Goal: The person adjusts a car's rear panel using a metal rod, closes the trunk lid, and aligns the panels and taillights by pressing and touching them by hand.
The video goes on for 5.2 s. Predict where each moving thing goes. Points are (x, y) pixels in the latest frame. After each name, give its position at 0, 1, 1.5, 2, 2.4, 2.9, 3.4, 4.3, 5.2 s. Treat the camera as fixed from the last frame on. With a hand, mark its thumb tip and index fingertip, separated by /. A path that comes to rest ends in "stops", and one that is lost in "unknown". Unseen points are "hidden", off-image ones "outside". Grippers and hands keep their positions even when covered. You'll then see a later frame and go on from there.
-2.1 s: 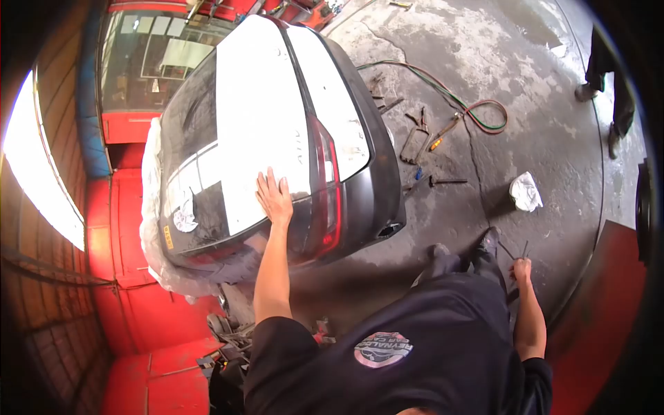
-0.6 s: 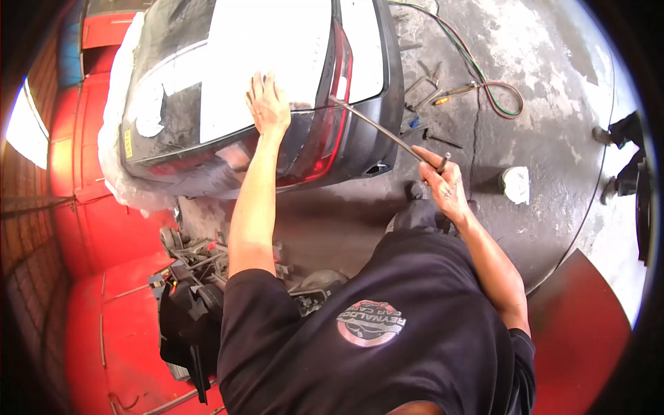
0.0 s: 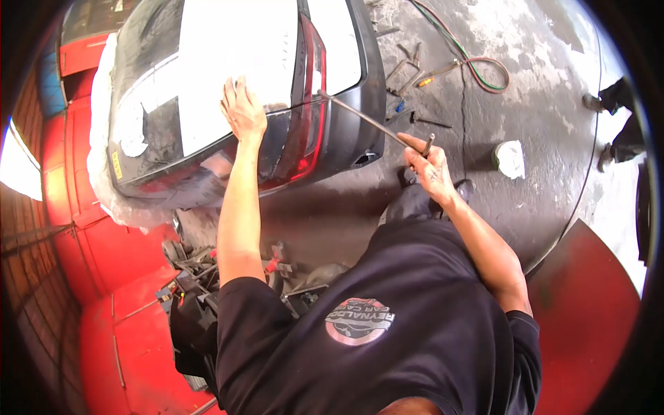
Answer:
metal T-handle socket wrench: (378, 126) (471, 179) (500, 226) (494, 191) (505, 207) (539, 124) (530, 9) outside outside
left hand: (251, 89)/(242, 77) (252, 89)/(243, 76) (342, 110)/(331, 89) (353, 117)/(324, 94) (358, 114)/(326, 96) (364, 101)/(329, 96) (352, 76)/(331, 90) outside unknown
right hand: (409, 151)/(401, 139) (479, 191)/(478, 189) (505, 229)/(504, 229) (502, 205)/(500, 199) (508, 214)/(508, 209) (549, 128)/(547, 132) (538, 16)/(536, 18) unknown

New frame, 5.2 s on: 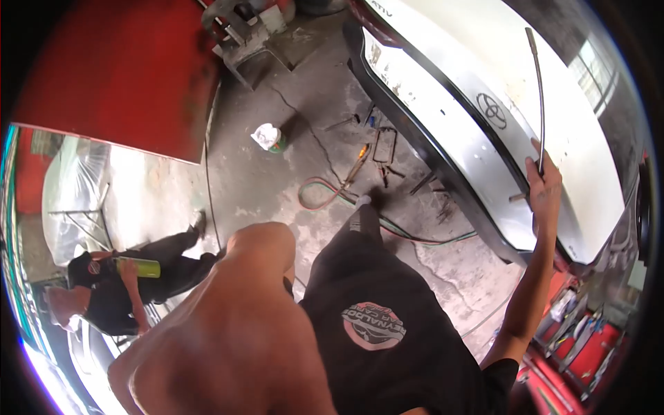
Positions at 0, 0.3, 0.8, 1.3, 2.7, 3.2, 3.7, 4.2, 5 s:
metal T-handle socket wrench: (542, 109) (535, 69) (527, 63) (523, 61) (522, 59) (523, 60) (524, 62) stops
left hand: outside (250, 58)/(281, 81) (374, 17)/(358, 16) (376, 14)/(367, 5) (368, 46)/(361, 30) (363, 45)/(363, 29) (366, 45)/(365, 31) (366, 44)/(363, 30) (374, 49)/(365, 35)
right hand: (532, 159)/(536, 143) (531, 107)/(539, 98) (524, 93)/(530, 87) (521, 90)/(526, 85) (519, 90)/(523, 83) (520, 92)/(525, 87) (523, 94)/(526, 85) (525, 98)/(526, 87) (526, 98)/(526, 88)

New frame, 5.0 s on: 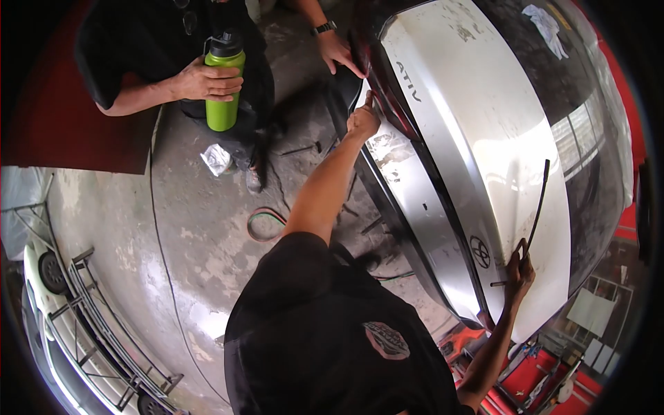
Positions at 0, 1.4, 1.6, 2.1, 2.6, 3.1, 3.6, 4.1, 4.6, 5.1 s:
metal T-handle socket wrench: (535, 220) (388, 325) (371, 335) (285, 341) (294, 363) (328, 372) (323, 378) (319, 369) (329, 378) (332, 374)
left hand: (372, 116)/(366, 90) (388, 334)/(390, 327) (371, 333)/(373, 332) (287, 340)/(288, 338) (300, 368)/(299, 365) (331, 374)/(329, 372) (326, 380)/(325, 377) (325, 374)/(323, 372) (334, 382)/(334, 380) (335, 377)/(335, 374)
right hand: (518, 255)/(524, 241) (395, 343)/(394, 338) (387, 354)/(387, 347) (453, 321)/(452, 316) (463, 336)/(479, 331) stops

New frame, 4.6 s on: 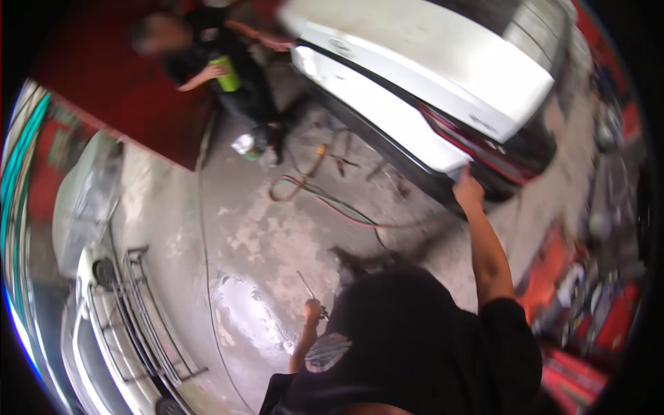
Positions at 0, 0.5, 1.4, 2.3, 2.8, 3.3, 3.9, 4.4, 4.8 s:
metal T-handle socket wrench: (311, 294) (319, 295) (319, 294) (317, 286) (332, 286) (369, 249) hidden hidden hidden
left hand: (319, 301)/(320, 301) (322, 299)/(325, 299) (322, 297)/(325, 297) (318, 288)/(321, 289) (333, 289)/(332, 289) (364, 253)/(361, 250) (343, 290)/(345, 284) (344, 333)/(334, 298) (350, 333)/(342, 294)
right hand: (460, 185)/(470, 163) (463, 187)/(471, 160) (460, 187)/(470, 160) (459, 187)/(470, 160) (413, 227)/(410, 212) (374, 255)/(369, 244) (446, 266)/(445, 262) (420, 257)/(422, 253) (432, 257)/(432, 252)

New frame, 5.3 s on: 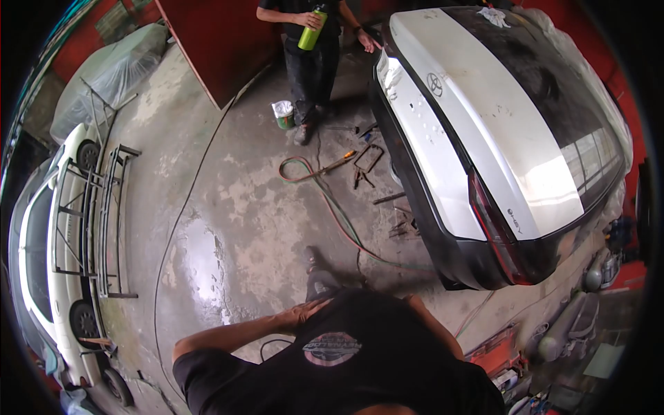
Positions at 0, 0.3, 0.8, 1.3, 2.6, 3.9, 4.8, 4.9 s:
right hand: (398, 305)/(401, 303) (398, 307)/(400, 305) (398, 301)/(398, 299) (400, 296)/(401, 296) (364, 282)/(368, 282) (363, 274)/(363, 272) (363, 278)/(365, 280) (361, 280)/(364, 280)

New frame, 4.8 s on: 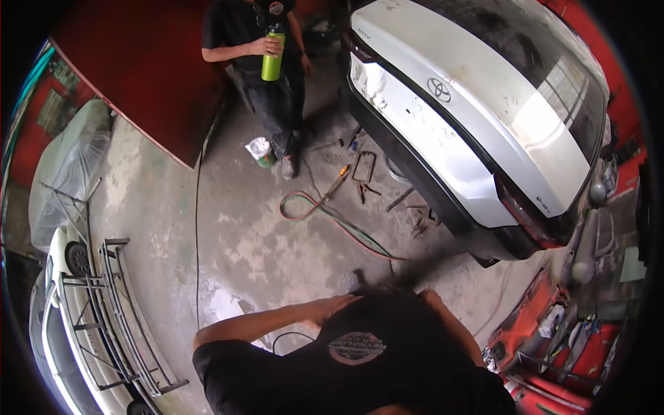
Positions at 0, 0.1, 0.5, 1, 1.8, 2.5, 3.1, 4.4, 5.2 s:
metal T-handle socket wrench: hidden hidden hidden hidden hidden (426, 290) hidden (443, 305) (413, 315)
left hand: (336, 338)/(362, 300) (335, 339)/(362, 301) (334, 338)/(362, 300) (336, 339)/(362, 301) (341, 343)/(357, 302) (339, 337)/(361, 298) (336, 342)/(361, 302) (414, 350)/(412, 340) (400, 305)/(405, 306)
right hand: (417, 296)/(418, 296) (417, 299)/(418, 298) (415, 303)/(416, 300) (415, 294)/(417, 291) (431, 136)/(423, 124) (430, 294)/(433, 296) (415, 299)/(420, 299) (451, 317)/(449, 314) (476, 273)/(470, 274)

